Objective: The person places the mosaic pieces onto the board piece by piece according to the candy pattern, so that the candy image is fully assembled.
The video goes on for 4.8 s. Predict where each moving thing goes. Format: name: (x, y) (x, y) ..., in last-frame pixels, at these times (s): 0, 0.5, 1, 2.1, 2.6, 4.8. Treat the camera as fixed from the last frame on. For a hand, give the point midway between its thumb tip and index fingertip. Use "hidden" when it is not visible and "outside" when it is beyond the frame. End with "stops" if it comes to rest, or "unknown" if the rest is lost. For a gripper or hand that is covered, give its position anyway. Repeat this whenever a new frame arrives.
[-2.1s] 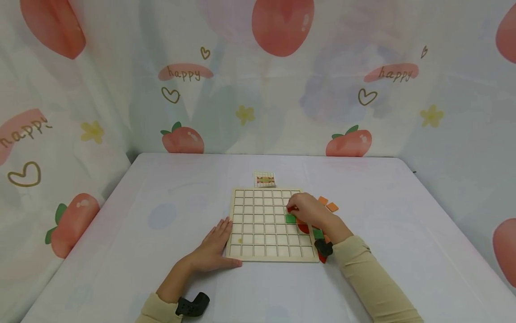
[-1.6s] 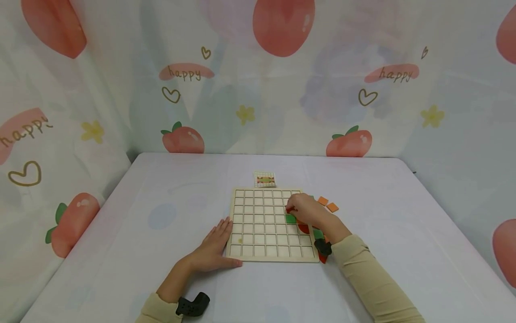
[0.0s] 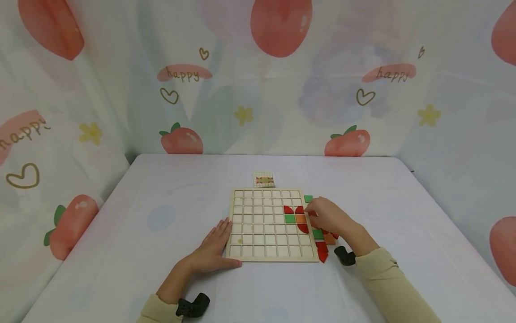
red quarter-circle mosaic piece: (335, 235) (335, 235) (335, 235) (336, 233) (340, 233) (322, 226)
right hand: (314, 216) (327, 223) (338, 231) (345, 235) (348, 234) (325, 229)

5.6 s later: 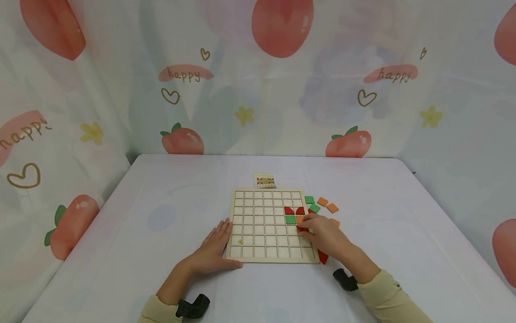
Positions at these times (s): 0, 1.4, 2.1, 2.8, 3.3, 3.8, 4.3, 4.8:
red quarter-circle mosaic piece: (302, 228) (292, 229) stops
right hand: (307, 231) (297, 234) (295, 232) (297, 232) (306, 226) (322, 218) (335, 221) (338, 225)

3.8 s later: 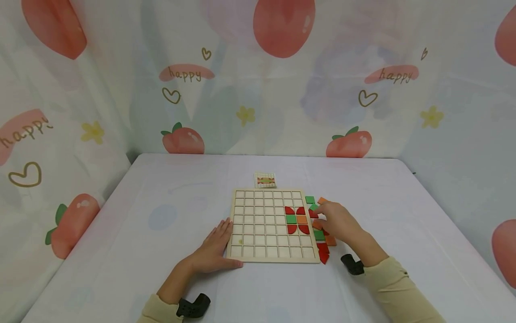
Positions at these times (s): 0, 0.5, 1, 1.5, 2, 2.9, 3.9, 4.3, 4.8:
orange square mosaic piece: (334, 223) (333, 222) (335, 222) (327, 220) (317, 216) (298, 213) (282, 211) stops
right hand: (322, 218) (335, 221) (339, 225) (330, 222) (322, 221) (303, 217) (287, 213) stops

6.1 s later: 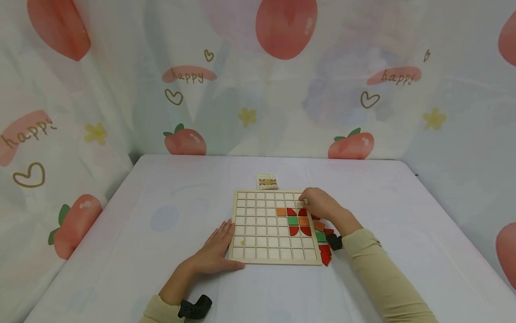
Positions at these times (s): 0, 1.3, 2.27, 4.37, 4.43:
green square mosaic piece: hidden (311, 201) (313, 203) (291, 213) (289, 214)
right hand: (309, 203) (319, 202) (320, 204) (298, 216) (297, 217)

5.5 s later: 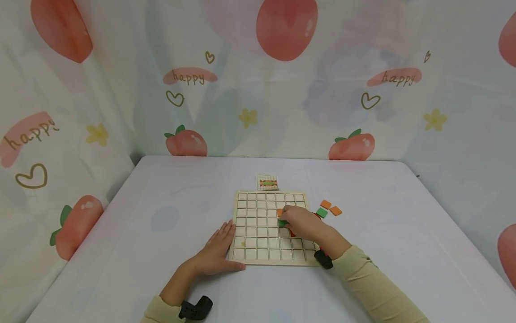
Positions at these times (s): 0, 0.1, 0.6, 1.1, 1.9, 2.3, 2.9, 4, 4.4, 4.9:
right hand: (293, 227) (292, 226) (292, 226) (293, 225) (311, 218) (321, 217) (333, 214) (339, 213) (339, 212) (334, 210)

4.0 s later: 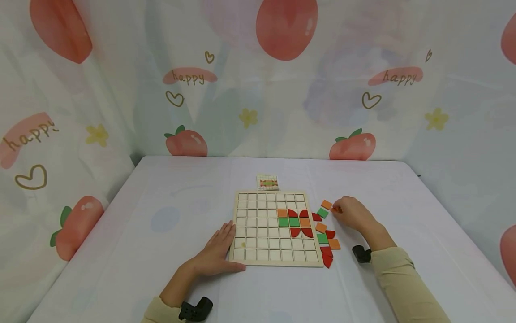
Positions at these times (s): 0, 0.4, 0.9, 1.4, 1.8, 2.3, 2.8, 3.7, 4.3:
orange square mosaic piece: (336, 209) (336, 209) (330, 208) (316, 212) (307, 216) (297, 224) (288, 230) (285, 233) (284, 233)
right hand: (340, 213) (340, 212) (334, 211) (322, 215) (313, 219) (302, 228) (295, 234) (292, 238) (291, 238)

